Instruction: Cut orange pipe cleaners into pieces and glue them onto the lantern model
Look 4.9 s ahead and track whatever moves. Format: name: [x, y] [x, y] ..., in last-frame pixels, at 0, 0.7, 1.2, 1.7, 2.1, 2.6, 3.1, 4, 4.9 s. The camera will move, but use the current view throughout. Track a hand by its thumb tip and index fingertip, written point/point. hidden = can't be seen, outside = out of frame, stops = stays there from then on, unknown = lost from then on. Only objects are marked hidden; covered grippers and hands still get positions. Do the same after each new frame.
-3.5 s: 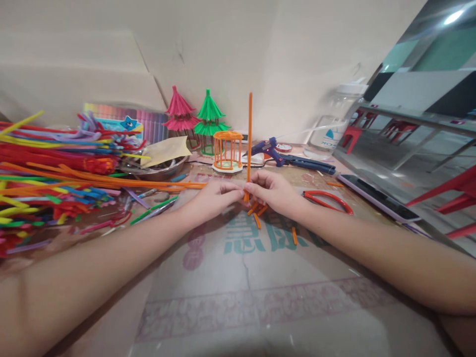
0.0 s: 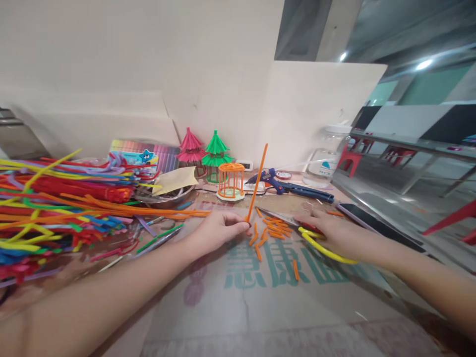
long orange pipe cleaner: [257, 184] [254, 179] [255, 180] [256, 176] [259, 177] [263, 174] [258, 175] [259, 174] [246, 189]
scissors with red and yellow handles: hidden [313, 225] [314, 225] [304, 231] [302, 232] [304, 233] [302, 232] [300, 234] [297, 233]

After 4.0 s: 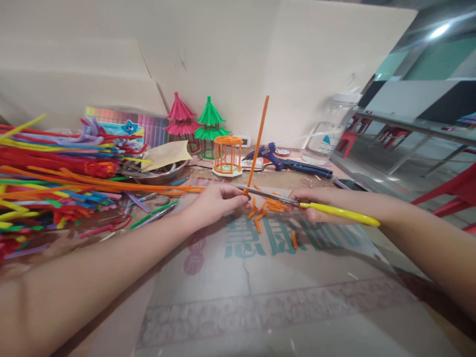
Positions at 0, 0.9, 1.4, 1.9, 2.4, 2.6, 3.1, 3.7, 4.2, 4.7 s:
long orange pipe cleaner: [258, 145] [243, 162] [251, 163] [251, 163] [251, 163] [247, 162] [248, 163] [263, 138] [253, 163] [243, 160]
scissors with red and yellow handles: [302, 204] [298, 204] [318, 186] [313, 191] [307, 195] stops
short orange pipe cleaner piece: hidden hidden [238, 188] [233, 184] [236, 185] [237, 185] [237, 187] [239, 188] [243, 194] [245, 195]
left hand: [251, 200]/[251, 207] [247, 200]/[248, 207] [239, 193]/[240, 200] [237, 189]/[237, 180] [241, 190]/[240, 185] [240, 192]/[240, 186] [240, 192]/[240, 186] [242, 194]/[244, 192] [244, 195]/[247, 197] [247, 196]/[249, 202]
right hand: [302, 219]/[290, 215] [286, 219]/[291, 220] [308, 198]/[305, 188] unknown

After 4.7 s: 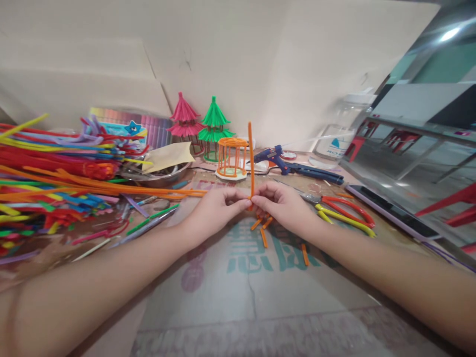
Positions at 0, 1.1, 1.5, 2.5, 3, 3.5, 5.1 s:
scissors with red and yellow handles: [321, 203] [321, 203] [321, 203] [321, 203] [321, 203] [321, 203] [321, 189]
right hand: [250, 198]/[253, 200] [251, 196]/[256, 199] [250, 196]/[255, 199] [248, 217]/[255, 203] [247, 214]/[254, 206] [248, 214]/[257, 204] [322, 200]/[311, 189]

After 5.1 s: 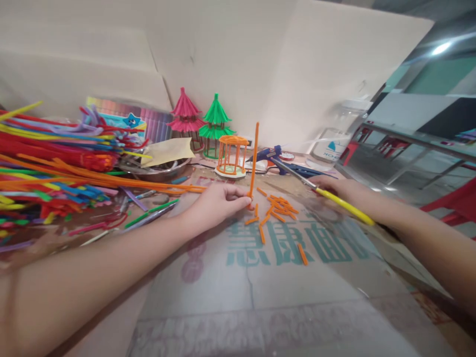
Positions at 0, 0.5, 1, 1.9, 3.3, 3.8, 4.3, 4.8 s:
long orange pipe cleaner: [254, 162] [260, 162] [261, 161] [259, 160] [253, 164] [254, 182] stops
scissors with red and yellow handles: [317, 189] [322, 204] [319, 207] [313, 212] [315, 215] [319, 194] [312, 199] [315, 201]
short orange pipe cleaner piece: hidden hidden hidden hidden hidden [248, 193] [240, 183] [242, 185]
left hand: [253, 202]/[253, 207] [254, 204]/[255, 211] [255, 205]/[254, 211] [255, 205]/[253, 211] [255, 204]/[256, 210] [249, 197]/[252, 196] [245, 188]/[243, 187] [249, 190]/[246, 193]
right hand: [317, 200]/[308, 189] [312, 217]/[304, 203] unknown

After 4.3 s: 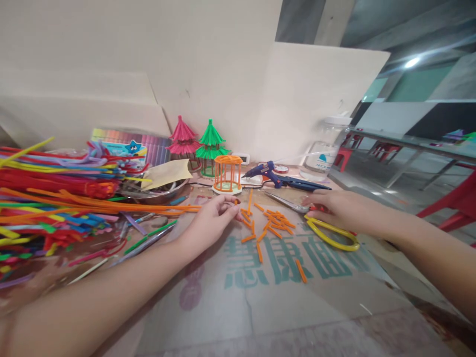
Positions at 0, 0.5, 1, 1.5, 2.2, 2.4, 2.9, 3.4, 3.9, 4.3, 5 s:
long orange pipe cleaner: [251, 200] [250, 203] [253, 195] [238, 186] [239, 186] [239, 187] [246, 186] [255, 189] stops
left hand: [242, 207]/[241, 206] [246, 209]/[243, 212] [246, 208]/[246, 218] [247, 212]/[246, 216] [247, 213]/[247, 217] [247, 213]/[246, 218] [248, 212]/[247, 219] [249, 212]/[251, 224] [250, 218]/[251, 217] [250, 218]/[253, 221] [251, 219]/[254, 227]
right hand: [307, 211]/[302, 209] [253, 209]/[246, 210] [252, 206]/[246, 208] [248, 196]/[240, 191] [246, 182]/[245, 186] [272, 184]/[273, 187] [267, 211]/[268, 217] [246, 207]/[251, 212] stops

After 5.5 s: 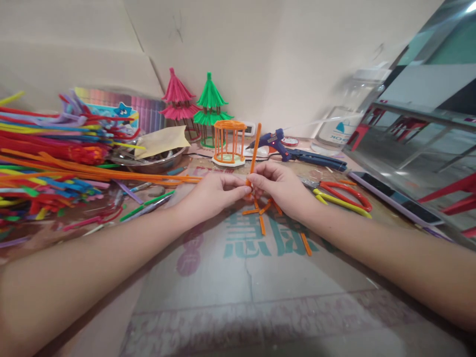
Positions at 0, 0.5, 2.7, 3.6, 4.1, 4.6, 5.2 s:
scissors with red and yellow handles: [318, 188] [318, 188] [327, 177] [313, 191] [314, 194] stops
right hand: [247, 177]/[252, 180] [248, 174]/[251, 181] [321, 192]/[306, 174] [308, 208]/[297, 198] [306, 208]/[297, 202] [307, 210]/[297, 203] [302, 212]/[301, 204]

